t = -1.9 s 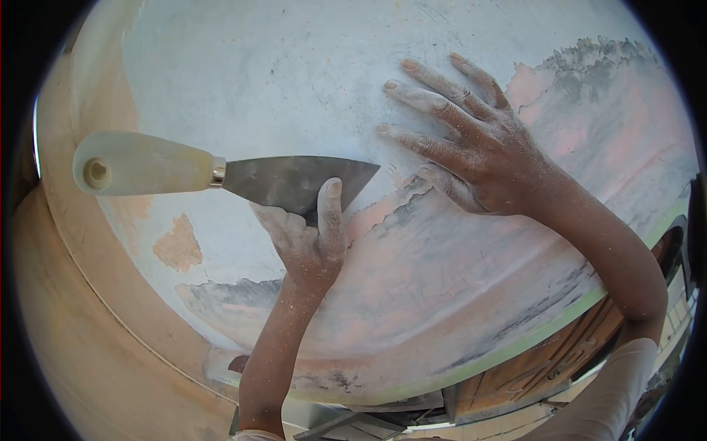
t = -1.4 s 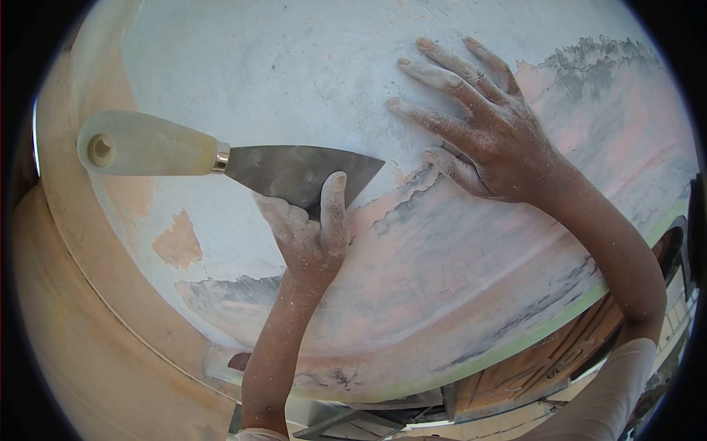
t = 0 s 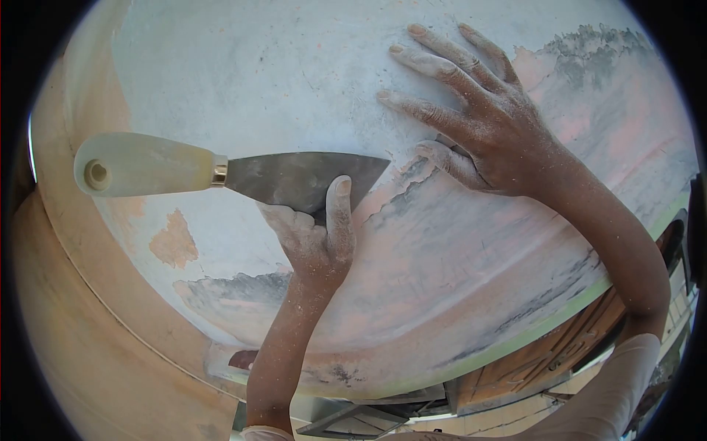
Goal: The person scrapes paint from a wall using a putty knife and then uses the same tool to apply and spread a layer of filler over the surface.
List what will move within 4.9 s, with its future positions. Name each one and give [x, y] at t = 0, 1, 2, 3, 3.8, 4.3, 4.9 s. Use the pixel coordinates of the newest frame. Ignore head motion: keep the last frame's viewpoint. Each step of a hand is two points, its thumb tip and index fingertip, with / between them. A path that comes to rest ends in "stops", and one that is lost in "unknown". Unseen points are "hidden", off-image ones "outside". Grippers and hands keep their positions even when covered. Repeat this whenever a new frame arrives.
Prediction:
putty knife with pale plastic handle: [225, 172] [240, 156] [256, 173] [217, 173] [218, 180] [220, 171] [217, 186]
left hand: [354, 199]/[321, 187] [343, 179]/[304, 159] [354, 194]/[316, 177] [347, 196]/[315, 176] [335, 194]/[299, 178] [330, 205]/[284, 175] [339, 205]/[303, 181]

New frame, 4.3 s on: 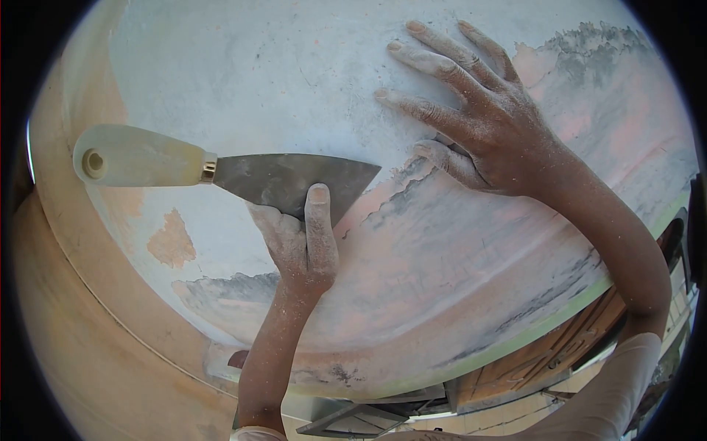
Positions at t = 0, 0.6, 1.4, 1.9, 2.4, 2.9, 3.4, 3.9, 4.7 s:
putty knife with pale plastic handle: [217, 170] [214, 185] [233, 191] [245, 183] [226, 177] [234, 175] [231, 179] [229, 171] [240, 183]
left hand: [329, 204]/[282, 173] [339, 204]/[302, 180] [338, 207]/[314, 190] [339, 207]/[317, 188] [342, 195]/[321, 186] [334, 197]/[303, 169] [334, 194]/[304, 184] [359, 193]/[329, 174] [347, 196]/[322, 176]

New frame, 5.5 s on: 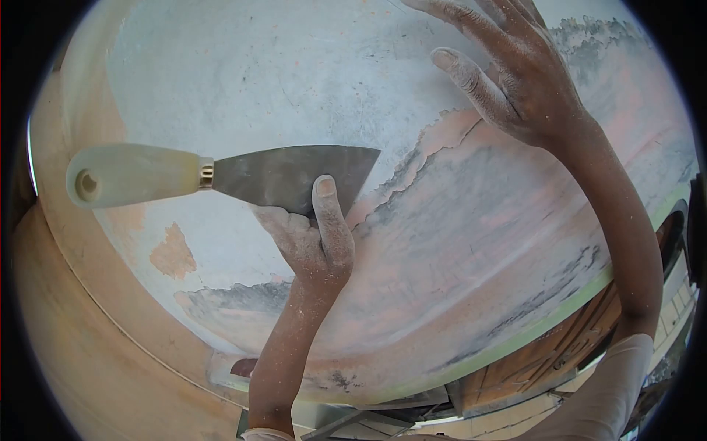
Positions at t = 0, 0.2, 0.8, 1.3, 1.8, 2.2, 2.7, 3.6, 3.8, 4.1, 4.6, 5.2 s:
putty knife with pale plastic handle: [214, 174] [214, 159] [343, 107] [298, 343] [315, 381] [322, 335] [329, 84] [338, 123] [334, 117] [340, 138] [326, 105] [327, 125]
left hand: [343, 195]/[321, 180] [344, 179]/[331, 161] [391, 189]/[374, 162] [335, 364]/[335, 354] [347, 393]/[336, 386] [337, 369]/[318, 361] [332, 275]/[306, 251] [358, 289]/[352, 273] [358, 291]/[351, 273] [357, 291]/[353, 276] stops
right hand: [443, 65]/[414, 6] [443, 62]/[420, 2] [443, 70]/[417, 8] [350, 317]/[304, 284] [338, 396]/[321, 376] [345, 352]/[321, 341] [341, 174]/[324, 107] [360, 206]/[340, 158] [356, 196]/[340, 147] [362, 201]/[335, 159] [365, 193]/[337, 149] [359, 198]/[337, 151]

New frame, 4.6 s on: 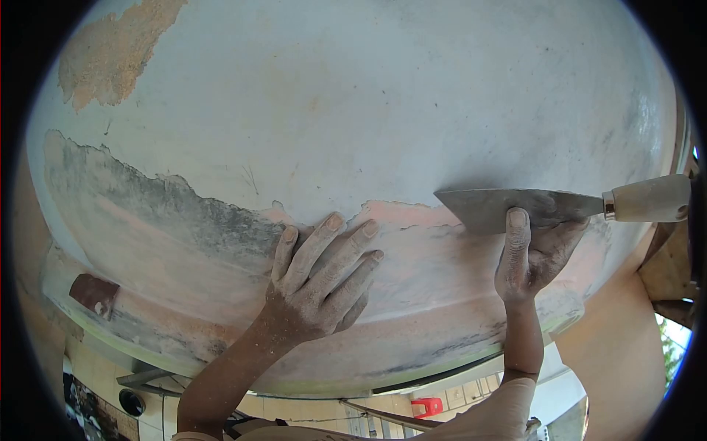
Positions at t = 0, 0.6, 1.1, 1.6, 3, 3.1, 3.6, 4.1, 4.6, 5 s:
putty knife with pale plastic handle: [600, 205] [591, 210] [598, 209] [523, 217] [422, 13] [409, 12] outside [382, 69] [373, 44] [334, 45]
left hand: [361, 279]/[365, 263] [363, 280]/[365, 265] [362, 279]/[364, 265] [371, 290]/[367, 259] [416, 175]/[454, 105] [414, 165]/[443, 89] [416, 170]/[409, 76] [414, 190]/[430, 143] [409, 184]/[440, 175] [393, 175]/[425, 166]
right hand: [505, 222]/[548, 196] [506, 225]/[549, 198] [509, 219]/[555, 192] [445, 259]/[474, 212] [349, 319]/[331, 292] [352, 318]/[333, 294] [356, 316]/[341, 294] [353, 318]/[339, 297] [367, 316]/[348, 302] [428, 251]/[485, 174]

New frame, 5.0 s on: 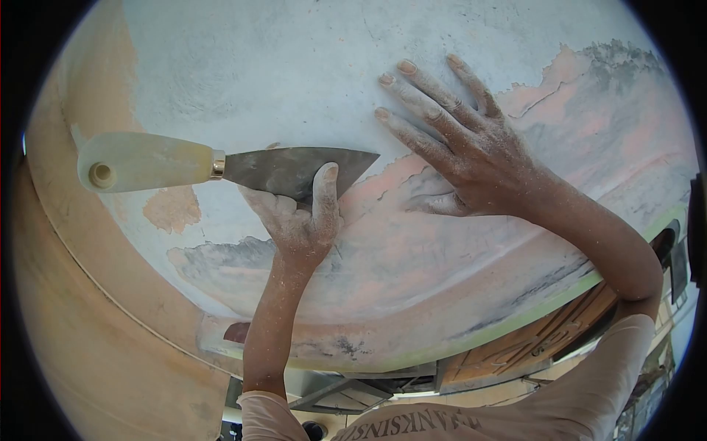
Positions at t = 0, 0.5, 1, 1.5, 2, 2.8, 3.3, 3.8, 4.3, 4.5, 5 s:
putty knife with pale plastic handle: [224, 165] [255, 177] [227, 168] [247, 169] [238, 166] [238, 153] [262, 172] [244, 155] [242, 164] [229, 168] [248, 212]
left hand: [329, 175]/[332, 158] [333, 177]/[329, 156] [348, 178]/[306, 149] [341, 176]/[321, 149] [346, 172]/[340, 146] [350, 169]/[352, 144] [347, 166]/[358, 143] [357, 168]/[374, 142] [356, 168]/[338, 144] [336, 170]/[337, 142] [334, 189]/[322, 194]
right hand: [413, 205]/[378, 125] [414, 210]/[383, 121] [417, 199]/[387, 106] [414, 182]/[402, 89] [417, 181]/[400, 93] [421, 186]/[401, 96] unknown

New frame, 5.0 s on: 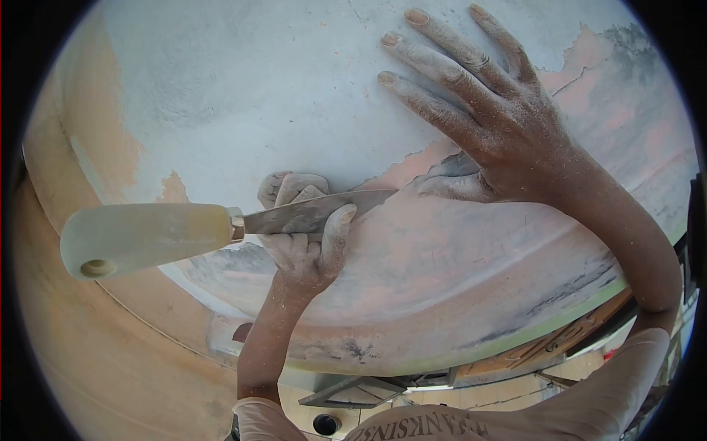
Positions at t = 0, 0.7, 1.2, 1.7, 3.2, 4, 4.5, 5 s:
putty knife with pale plastic handle: [236, 224] [204, 215] [196, 223] [213, 240] [229, 225] [274, 405] [297, 427] [279, 419]
left hand: [329, 194]/[317, 200] [315, 199]/[298, 201] [308, 202]/[296, 202] [299, 202]/[268, 188] [317, 228]/[296, 215] [298, 408]/[283, 404] [313, 428]/[308, 424] [281, 417]/[272, 416]
right hand: [424, 177]/[396, 89] [421, 178]/[397, 92] [422, 174]/[394, 88] [419, 184]/[394, 91] [421, 185]/[396, 92] [325, 377]/[304, 354] outside/[268, 428] [299, 428]/[293, 411]

